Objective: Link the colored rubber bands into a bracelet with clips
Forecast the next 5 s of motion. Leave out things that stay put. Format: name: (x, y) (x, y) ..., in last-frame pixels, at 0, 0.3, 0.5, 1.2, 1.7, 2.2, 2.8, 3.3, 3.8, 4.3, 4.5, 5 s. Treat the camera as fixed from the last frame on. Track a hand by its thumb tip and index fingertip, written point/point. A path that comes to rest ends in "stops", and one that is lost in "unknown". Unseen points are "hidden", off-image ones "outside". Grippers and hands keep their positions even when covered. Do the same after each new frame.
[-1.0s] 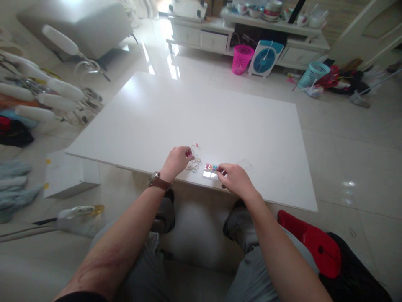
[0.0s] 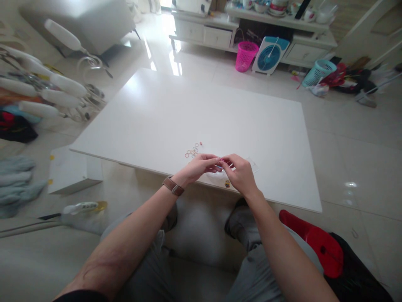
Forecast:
pink rubber band: (221, 159) (223, 160) (223, 160) (223, 160) (222, 160) (222, 159) (222, 159) (223, 160) (224, 161) (221, 164) (216, 166) (212, 165)
left hand: (223, 160)/(223, 163) (224, 160)/(223, 164) (223, 160)/(223, 164) (223, 161)/(222, 163) (223, 161)/(221, 162) (223, 161)/(221, 162) (222, 161)/(220, 162) (222, 161)/(221, 162) (222, 162)/(222, 162) (205, 153)/(207, 151) (203, 153)/(204, 152) (194, 153)/(196, 152)

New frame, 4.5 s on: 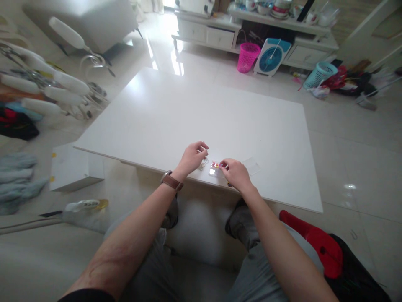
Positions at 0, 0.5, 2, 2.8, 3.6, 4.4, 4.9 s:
small coral-red rubber band: (204, 143) (204, 143) (217, 164) (217, 165) hidden hidden hidden
left hand: (207, 153)/(208, 151) (198, 153)/(200, 152) (215, 166)/(216, 168) (214, 169)/(218, 169) (210, 171)/(219, 166) (207, 165)/(210, 160) (213, 171)/(219, 168)
right hand: (221, 166)/(220, 167) (218, 166)/(217, 165) (236, 169)/(234, 169) (233, 169)/(231, 170) (229, 174)/(227, 173) (222, 184)/(219, 184) (221, 184)/(220, 182)

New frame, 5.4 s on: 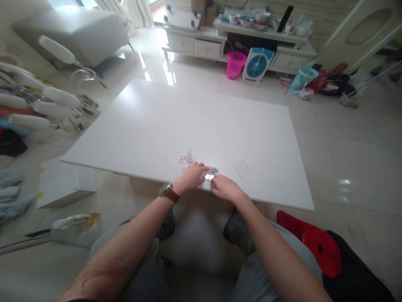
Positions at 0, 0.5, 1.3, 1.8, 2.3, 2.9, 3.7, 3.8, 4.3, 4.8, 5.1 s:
pale thin rubber band: hidden hidden hidden (190, 167) (191, 164) (207, 169) (209, 168) (209, 168) (201, 167) (206, 169) (210, 167)
left hand: (203, 176)/(209, 174) (198, 172)/(204, 163) (198, 171)/(203, 165) (188, 169)/(192, 171) (191, 165)/(192, 168) (208, 172)/(210, 172) (203, 169)/(205, 170) (202, 168)/(203, 169) (198, 168)/(203, 169) (204, 169)/(206, 169) (210, 169)/(210, 169)
right hand: (213, 188)/(212, 186) (213, 186)/(212, 182) (213, 186)/(212, 181) (216, 181)/(215, 178) (216, 181)/(215, 179) (206, 171)/(208, 170) (216, 170)/(214, 171) (219, 172)/(216, 172) (217, 173)/(214, 172) (209, 171)/(209, 172) (211, 170)/(210, 171)

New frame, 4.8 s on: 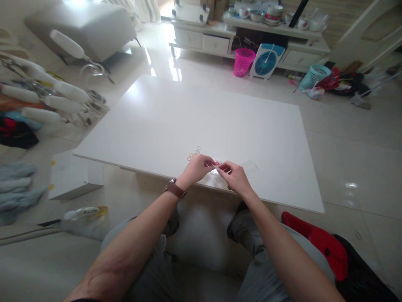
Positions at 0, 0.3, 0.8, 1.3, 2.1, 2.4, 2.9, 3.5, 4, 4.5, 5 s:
pale thin rubber band: (216, 167) (220, 166) (220, 167) (218, 170) (220, 168) (218, 166) (223, 167) (227, 170) (224, 172) hidden hidden
left hand: (214, 167)/(216, 168) (220, 167)/(220, 168) (216, 169)/(220, 169) (212, 170)/(217, 169) (220, 167)/(220, 167) (213, 164)/(214, 164) (219, 166)/(220, 167) (208, 162)/(211, 161) (201, 160)/(205, 159) (192, 163)/(196, 162) (196, 170)/(199, 170)
right hand: (219, 169)/(219, 170) (221, 169)/(220, 169) (223, 171)/(221, 170) (222, 172)/(222, 172) (219, 169)/(223, 164) (221, 170)/(225, 163) (223, 167)/(229, 162) (227, 170)/(227, 169) (226, 172)/(224, 173) (226, 171)/(223, 170) (231, 173)/(229, 173)

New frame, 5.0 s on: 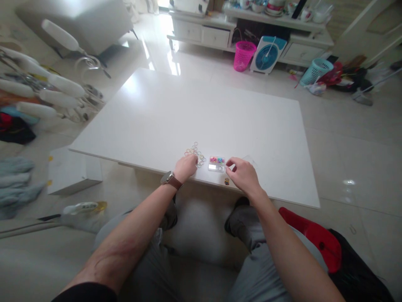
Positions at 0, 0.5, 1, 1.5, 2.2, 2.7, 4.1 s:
pale thin rubber band: hidden (195, 162) (194, 154) (195, 147) (197, 149) (206, 156) (215, 161)
left hand: (193, 165)/(196, 165) (192, 160)/(194, 162) (191, 154)/(195, 155) (192, 149)/(196, 149) (196, 150)/(196, 150) (208, 156)/(205, 155) (215, 158)/(209, 156)
right hand: (227, 168)/(226, 168) (230, 166)/(228, 167) (226, 167)/(225, 168) (226, 167)/(224, 169) (225, 168)/(224, 170) (221, 166)/(221, 169) (219, 163)/(220, 166)

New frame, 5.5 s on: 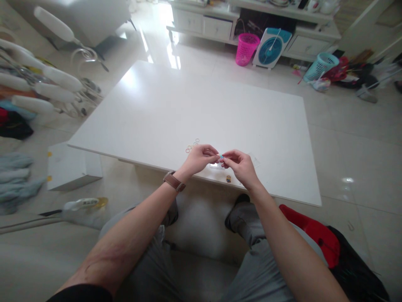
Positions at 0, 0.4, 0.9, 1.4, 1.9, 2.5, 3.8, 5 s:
left hand: (222, 157)/(219, 156) (225, 156)/(220, 156) (210, 149)/(212, 150) (200, 150)/(202, 150) (194, 161)/(197, 160) (197, 155)/(197, 158) (195, 164)/(198, 164) (192, 163)/(195, 166)
right hand: (221, 158)/(222, 158) (220, 160)/(220, 158) (226, 160)/(226, 162) (226, 163)/(224, 163) (225, 163)/(223, 163) (232, 163)/(229, 164) (225, 170)/(223, 171) (226, 170)/(225, 171)

